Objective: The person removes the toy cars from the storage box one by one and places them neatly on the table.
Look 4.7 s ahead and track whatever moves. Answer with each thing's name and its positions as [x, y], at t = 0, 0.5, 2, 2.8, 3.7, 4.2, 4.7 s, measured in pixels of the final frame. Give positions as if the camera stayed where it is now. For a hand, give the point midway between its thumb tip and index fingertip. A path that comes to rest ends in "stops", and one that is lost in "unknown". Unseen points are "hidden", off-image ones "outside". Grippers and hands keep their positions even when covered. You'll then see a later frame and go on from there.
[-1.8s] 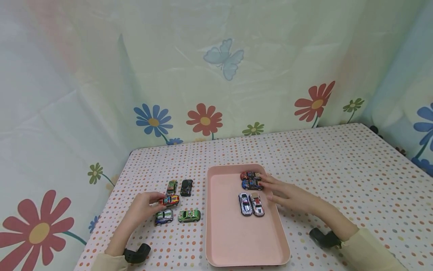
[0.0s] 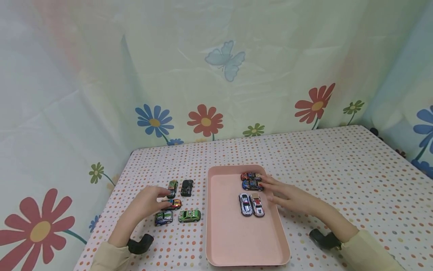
left hand: [181, 199] [198, 190] [257, 191] [257, 201] [259, 205] [258, 203] [253, 200]

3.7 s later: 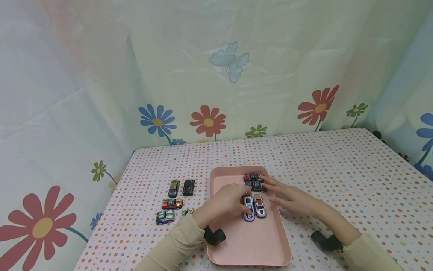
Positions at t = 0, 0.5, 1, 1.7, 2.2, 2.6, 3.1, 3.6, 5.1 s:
white and blue toy car: [248, 208] [248, 210] [244, 207] [203, 183] [201, 187] [202, 186] [202, 186] [202, 185] [201, 189]
left hand: [260, 205] [259, 204] [255, 201] [213, 177] [211, 179] [212, 179] [214, 177] [212, 176] [225, 169]

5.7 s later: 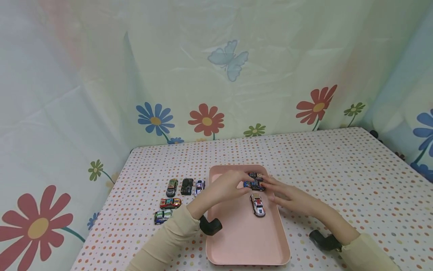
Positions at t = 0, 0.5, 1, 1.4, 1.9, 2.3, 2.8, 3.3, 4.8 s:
white and red toy car: [257, 205] [258, 207] [259, 208] [260, 211] [260, 210] [262, 212] [259, 215] [246, 203] [157, 188]
left hand: [262, 186] [266, 202] [268, 208] [270, 211] [273, 207] [277, 205] [271, 210] [255, 196] [159, 184]

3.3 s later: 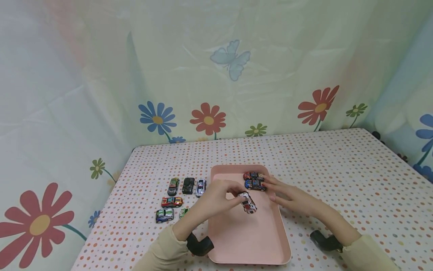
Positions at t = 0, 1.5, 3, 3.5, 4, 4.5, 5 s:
white and red toy car: [248, 202] [159, 187] stops
left hand: [256, 196] [161, 183] [164, 174] [207, 154] [253, 163] [263, 179] [258, 184]

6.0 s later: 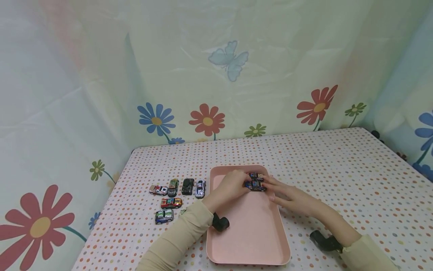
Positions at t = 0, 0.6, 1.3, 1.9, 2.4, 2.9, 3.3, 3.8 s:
blue and black toy car: [255, 185] [255, 186] [255, 186] [252, 183] [243, 171] [227, 168] [205, 174] [176, 195]
left hand: [258, 188] [260, 187] [263, 184] [258, 183] [249, 172] [230, 169] [207, 176] [179, 198]

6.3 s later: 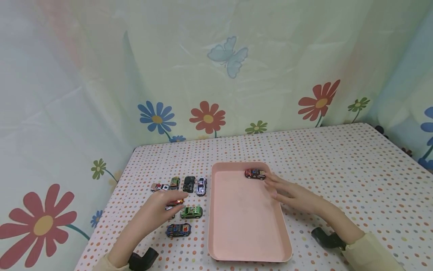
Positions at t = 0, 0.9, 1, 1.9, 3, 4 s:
red and black toy car: [255, 174] [255, 174] [255, 174] [255, 175] [256, 175] [213, 179]
left hand: [196, 202] [256, 159] [258, 160] [263, 176] [261, 176] [218, 179]

